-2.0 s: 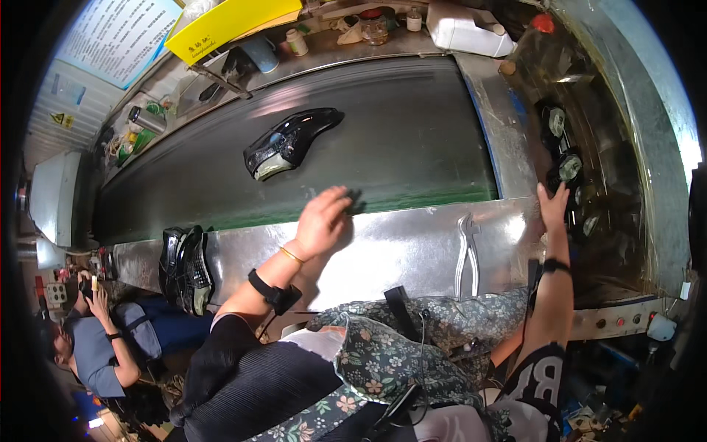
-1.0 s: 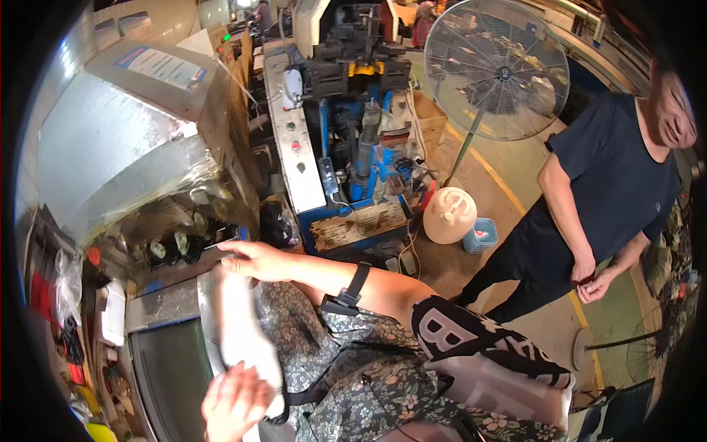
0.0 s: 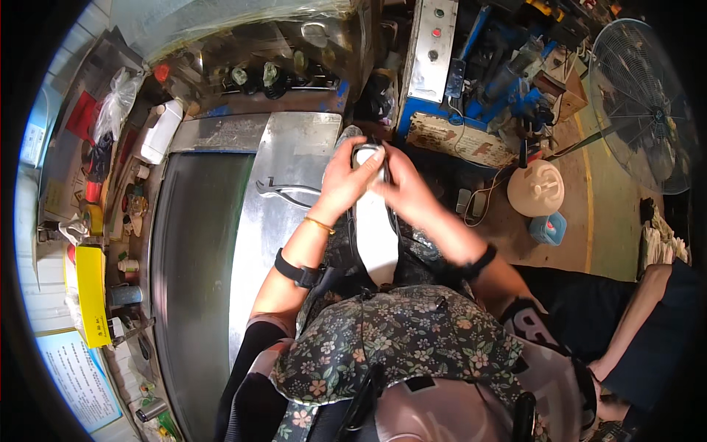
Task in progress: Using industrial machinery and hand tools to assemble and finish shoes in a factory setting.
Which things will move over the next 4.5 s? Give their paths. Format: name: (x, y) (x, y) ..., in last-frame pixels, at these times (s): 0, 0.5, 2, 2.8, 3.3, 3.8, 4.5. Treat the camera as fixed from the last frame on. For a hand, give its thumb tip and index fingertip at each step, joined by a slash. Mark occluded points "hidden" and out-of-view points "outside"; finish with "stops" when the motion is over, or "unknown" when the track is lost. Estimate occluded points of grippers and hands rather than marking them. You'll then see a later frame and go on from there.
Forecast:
glossy black shoe with white insole: (373, 215) (349, 224) (334, 214) (317, 211) (337, 189) (473, 42) (573, 22)
left hand: (371, 154)/(360, 143) (343, 175)/(336, 157) (314, 134)/(341, 145) (283, 150)/(299, 150) (377, 249)/(358, 206) (417, 235)/(423, 192) (355, 236)/(359, 233)
right hand: (370, 186)/(374, 157) (360, 189)/(357, 196) (358, 138)/(347, 158) (334, 213)/(341, 183) (363, 196)/(351, 190) (488, 124)/(487, 79) (546, 64)/(549, 43)

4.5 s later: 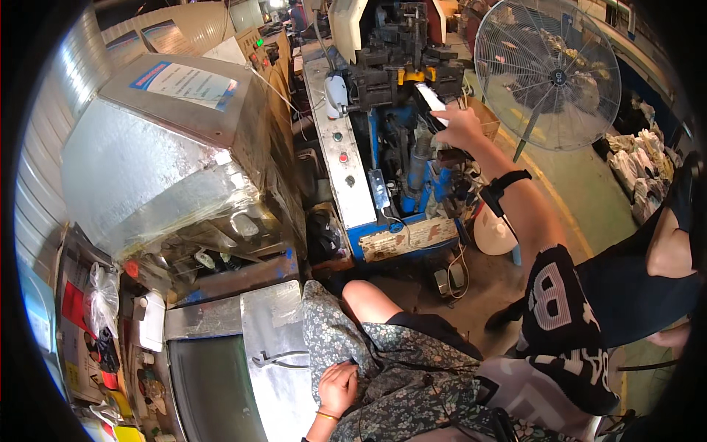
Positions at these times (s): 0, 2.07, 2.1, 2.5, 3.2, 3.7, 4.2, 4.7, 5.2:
glossy black shoe with white insole: (430, 107) (418, 84) (418, 84) (416, 86) (422, 81) (422, 85) (430, 102) (354, 248) (349, 387)
left hand: (354, 374)/(356, 370) (350, 374)/(351, 370) (350, 374)/(351, 370) (349, 373)/(351, 371) (351, 372)/(352, 370) (353, 373)/(354, 370) (352, 371)/(354, 368) (313, 321)/(319, 301) (319, 407)/(296, 392)
right hand: (439, 138)/(433, 114) (416, 111)/(410, 85) (416, 111)/(409, 85) (414, 109)/(408, 84) (416, 99)/(425, 72) (415, 100)/(427, 75) (430, 133)/(436, 99) (381, 305)/(387, 253) (369, 357)/(348, 353)

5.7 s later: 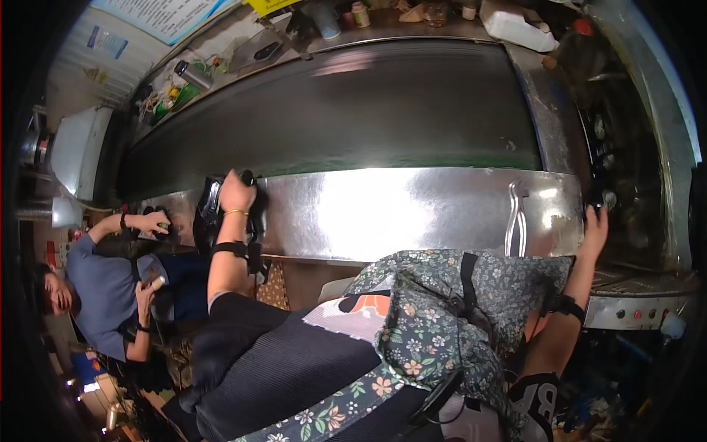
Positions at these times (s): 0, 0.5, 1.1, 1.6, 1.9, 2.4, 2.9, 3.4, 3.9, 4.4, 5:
glossy black shoe with white insole: (250, 208) (414, 178) (506, 319) (510, 293) (498, 308) (498, 308) (504, 287) (508, 289) (500, 294) (496, 270) (616, 421)
left hand: (257, 187)/(242, 175) (392, 188)/(407, 165) (569, 270)/(562, 284) (551, 283)/(565, 273) (541, 289)/(552, 274) (538, 294)/(549, 279) (543, 250)/(530, 249) (515, 271)/(507, 265) (565, 275)/(554, 277) (535, 211)/(537, 227) (498, 303)/(517, 304)
right hand: (591, 213)/(597, 209) (537, 264)/(540, 252) (551, 319)/(564, 308) (516, 301)/(514, 300) (530, 307)/(513, 291) (516, 302)/(516, 298) (518, 295)/(530, 293) (511, 298)/(532, 304) (572, 287)/(561, 281) (500, 286)/(531, 274) (591, 420)/(609, 427)

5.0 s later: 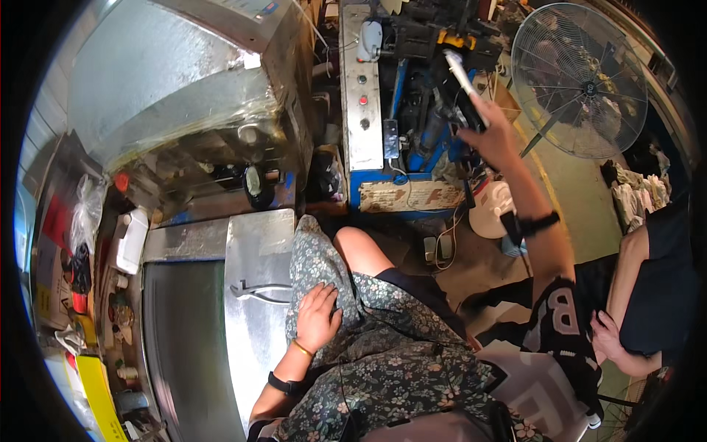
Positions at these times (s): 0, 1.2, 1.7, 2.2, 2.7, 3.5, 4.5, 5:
glossy black shoe with white insole: (460, 91) (455, 68) (453, 55) (452, 50) (453, 49) (453, 45) (459, 59) (445, 94)
right hand: (463, 135)/(469, 97) (455, 95)/(460, 72) (450, 74)/(456, 53) (453, 67)/(457, 47) (454, 67)/(458, 48) (449, 56)/(454, 37) (456, 78)/(461, 56) (449, 136)/(457, 101)

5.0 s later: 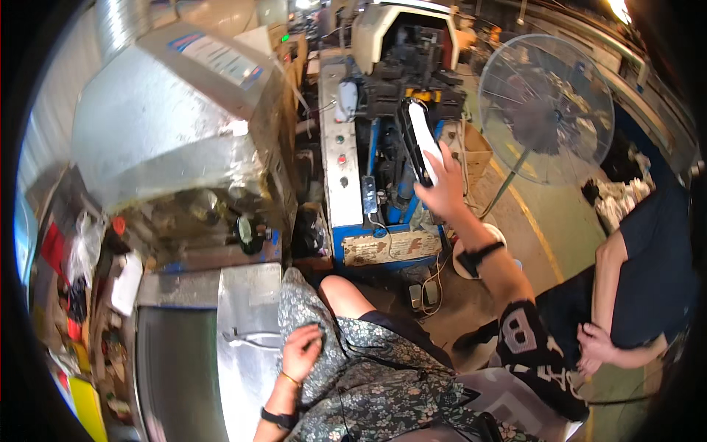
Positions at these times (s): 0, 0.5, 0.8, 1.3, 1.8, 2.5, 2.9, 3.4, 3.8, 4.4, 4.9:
glossy black shoe with white insole: (419, 144) (308, 348) (315, 348) (353, 337) (264, 264) (219, 239) stops
glossy black shoe with white insole: hidden outside outside outside outside outside outside outside (225, 386) (361, 346) (312, 340)
left hand: (317, 342)/(319, 334) (265, 322)/(266, 320) (286, 319)/(299, 318) (315, 328)/(323, 325) (233, 369)/(233, 364) (213, 320)/(214, 311) outside outside (243, 427)/(260, 414) (304, 290)/(319, 290) (297, 302)/(289, 287)
right hand: (421, 184)/(426, 151) (317, 305)/(294, 287) (284, 303)/(265, 315) (329, 315)/(315, 318) (273, 249)/(261, 253) (267, 410)/(246, 393) (289, 358)/(275, 349) (294, 343)/(291, 339) (281, 331)/(260, 302) (324, 344)/(314, 315) (326, 316)/(326, 324)

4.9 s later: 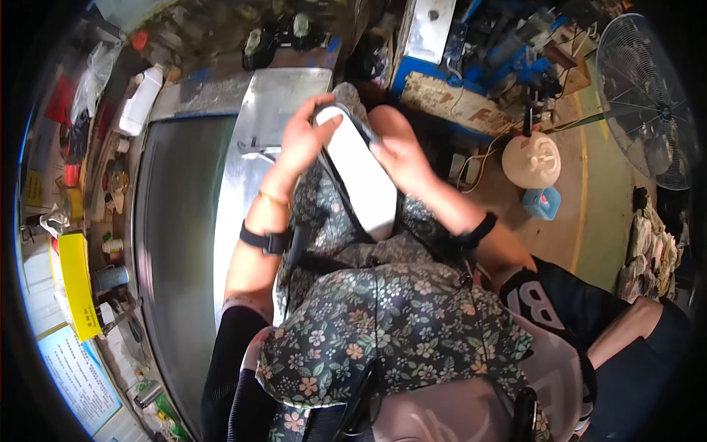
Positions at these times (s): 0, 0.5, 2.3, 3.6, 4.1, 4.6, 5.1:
glossy black shoe with white insole: (357, 171) (343, 155) (369, 221) (383, 209) (385, 202) (389, 215) (370, 206)
metal lasting pliers: (257, 150) (257, 150) (257, 150) (436, 196) (431, 195) (451, 207) (424, 190)
left hand: (341, 122)/(335, 101) (340, 141)/(335, 120) (395, 216)/(401, 195) (398, 213)/(402, 186) (396, 212)/(407, 188) (409, 197)/(407, 200) (377, 230)/(392, 190)
right hand: (371, 149)/(366, 159) (359, 153)/(361, 170) (401, 188)/(399, 183) (448, 219)/(459, 228) (438, 217)/(442, 207) (450, 235)/(462, 235) (425, 210)/(434, 219)

